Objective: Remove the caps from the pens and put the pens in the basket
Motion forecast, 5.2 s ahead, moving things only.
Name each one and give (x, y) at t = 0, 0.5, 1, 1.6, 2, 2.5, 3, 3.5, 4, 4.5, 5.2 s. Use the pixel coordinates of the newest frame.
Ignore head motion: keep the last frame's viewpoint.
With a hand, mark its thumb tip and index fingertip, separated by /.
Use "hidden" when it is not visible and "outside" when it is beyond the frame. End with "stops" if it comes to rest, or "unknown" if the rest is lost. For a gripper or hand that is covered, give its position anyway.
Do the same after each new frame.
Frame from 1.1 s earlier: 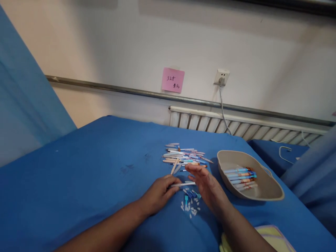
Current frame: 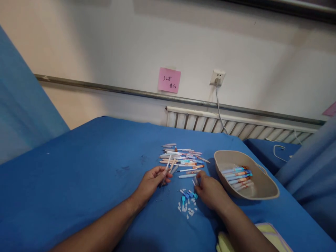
white pen with grey front section: (167, 167) (170, 168) (175, 174) (173, 179) (173, 180) (173, 180) (173, 181) (173, 177) (174, 173) (174, 176) (175, 182)
translucent pinkish pen barrel: (195, 183) (192, 173) (196, 169) (195, 172) (195, 172) (196, 173) (196, 173) (197, 171) (195, 174) (193, 171) (193, 180)
left hand: (170, 170)/(170, 172) (171, 173)/(172, 174) (174, 181)/(174, 179) (174, 184)/(175, 180) (174, 185)/(175, 181) (174, 185)/(176, 183) (175, 184)/(175, 185) (173, 182)/(174, 182) (173, 178)/(173, 178) (174, 181)/(174, 179) (174, 186)/(177, 184)
right hand: (198, 186)/(197, 179) (193, 178)/(191, 172) (195, 170)/(194, 172) (201, 168)/(199, 170) (199, 169)/(198, 171) (200, 169)/(197, 172) (200, 170)/(197, 171) (202, 168)/(200, 170) (194, 175)/(194, 174) (195, 172)/(190, 170) (191, 181)/(187, 181)

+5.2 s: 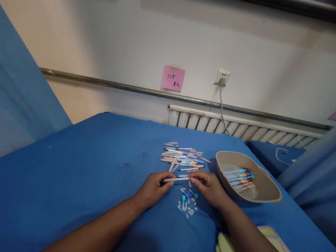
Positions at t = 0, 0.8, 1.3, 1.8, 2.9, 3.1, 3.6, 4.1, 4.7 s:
white pen with grey front section: (175, 180) (176, 187) (176, 185) (178, 185) (178, 184) (178, 184) (179, 184) (178, 180) (191, 159)
translucent pinkish pen barrel: (194, 179) (186, 188) (186, 186) (189, 185) (189, 184) (188, 184) (189, 182) (188, 178) (198, 157)
left hand: (174, 184)/(178, 183) (177, 191)/(181, 191) (176, 189)/(180, 188) (175, 189)/(180, 189) (177, 187)/(180, 187) (177, 187)/(180, 188) (177, 188)/(180, 188) (177, 184)/(180, 183) (191, 165)/(190, 162)
right hand: (192, 180)/(187, 179) (185, 190)/(183, 190) (186, 189)/(183, 185) (187, 187)/(185, 183) (188, 188)/(188, 187) (188, 187)/(188, 187) (186, 186)/(187, 183) (186, 180)/(188, 184) (191, 166)/(188, 171)

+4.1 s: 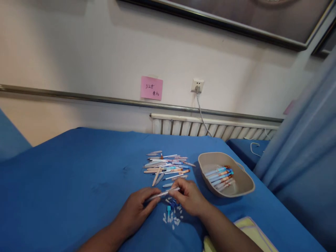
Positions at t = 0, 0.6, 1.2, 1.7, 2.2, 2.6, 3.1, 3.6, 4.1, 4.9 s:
white pen with grey front section: (163, 194) (174, 170) (218, 170) hidden hidden hidden hidden hidden hidden hidden
translucent pinkish pen barrel: (173, 190) (180, 166) hidden hidden hidden hidden hidden hidden hidden hidden
white pen refill with dark tip: (173, 177) (173, 177) (173, 177) (173, 177) (173, 177) (173, 177) (173, 177) (173, 177) (173, 177) (176, 189)
left hand: (161, 199)/(165, 197) (173, 175)/(173, 172) (220, 167)/(216, 165) (195, 160)/(194, 158) (143, 204)/(148, 201) (169, 194)/(173, 195) (152, 173)/(153, 171) (159, 184)/(160, 181) (153, 187)/(160, 184) (161, 175)/(161, 177)
right hand: (170, 192)/(173, 195) (175, 177)/(173, 181) unknown

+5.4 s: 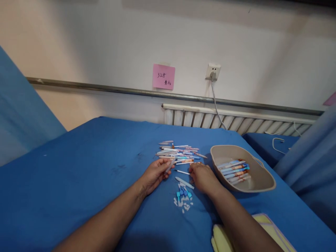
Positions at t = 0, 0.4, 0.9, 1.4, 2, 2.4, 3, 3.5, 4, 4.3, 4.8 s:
white pen refill with dark tip: (184, 172) (184, 170) (184, 165) (185, 164) (185, 164) (189, 164) (192, 166) (190, 166) stops
grey pen front section: (170, 166) (171, 165) (163, 162) (167, 165) (169, 167) (166, 165) (171, 184) (168, 170) stops
left hand: (172, 163)/(173, 162) (173, 162)/(173, 163) (167, 162)/(166, 161) (170, 162)/(170, 160) (172, 165)/(170, 162) (171, 166)/(170, 166) (176, 190)/(177, 192) (175, 171)/(173, 173) stops
right hand: (193, 174)/(190, 173) (194, 173)/(190, 172) (190, 170)/(186, 170) (191, 169)/(188, 171) (191, 168)/(189, 170) (191, 165)/(192, 167) (197, 158)/(196, 165) (195, 160)/(194, 165) (195, 161)/(193, 165) (193, 162)/(192, 166) (191, 163)/(190, 167)

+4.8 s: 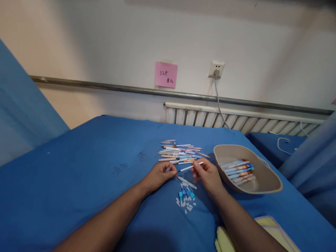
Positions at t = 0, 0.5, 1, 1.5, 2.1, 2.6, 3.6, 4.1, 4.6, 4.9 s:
white pen refill with dark tip: (191, 167) (188, 169) (190, 166) (189, 168) (189, 168) (189, 167) (184, 173) (188, 170) stops
grey pen front section: (170, 169) (170, 169) (167, 172) (165, 175) (167, 171) (168, 171) (172, 165) (166, 163) (167, 165) (167, 166)
left hand: (178, 172)/(176, 175) (179, 171)/(177, 173) (172, 160)/(177, 165) (170, 183)/(169, 182) (175, 172)/(172, 174) (175, 172)/(172, 175) (177, 168)/(176, 165) (171, 161)/(171, 163) (174, 167)/(172, 165) (173, 167)/(172, 166)
right hand: (194, 163)/(193, 167) (188, 166)/(189, 169) (194, 163)/(193, 166) (192, 165)/(192, 168) (191, 164)/(192, 167) (191, 164)/(192, 167) (182, 175)/(182, 176) (186, 171)/(185, 173) (189, 171)/(186, 173) (190, 172)/(187, 173)

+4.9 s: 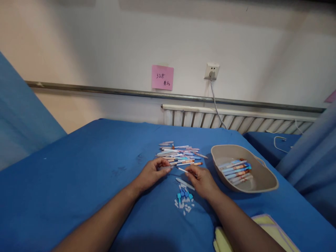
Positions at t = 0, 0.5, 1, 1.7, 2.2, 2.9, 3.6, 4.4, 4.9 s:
light blue pen barrel: (185, 184) (185, 184) (185, 184) (185, 184) (185, 184) (183, 183) (194, 165) (194, 165) (188, 173)
white pen refill with dark tip: (186, 172) (184, 173) (187, 177) (185, 179) (172, 157) (170, 160) (175, 165) (178, 168) (177, 168)
grey pen front section: (165, 168) (167, 171) (174, 176) (175, 182) (167, 168) (167, 172) (170, 173) stops
left hand: (171, 169)/(170, 168) (172, 174)/(173, 174) (178, 179)/(180, 175) (182, 183)/(187, 184) (171, 164)/(172, 163) (170, 164)/(173, 162) (175, 170)/(176, 168) (177, 174)/(177, 172) (176, 174)/(177, 171)
right hand: (188, 174)/(185, 175) (187, 176)/(182, 174) (186, 179)/(179, 172) (198, 165)/(186, 160) (196, 166)/(195, 166) (188, 187)/(185, 183) (191, 165)/(192, 159) (192, 164)/(193, 161) (201, 182)/(197, 179)

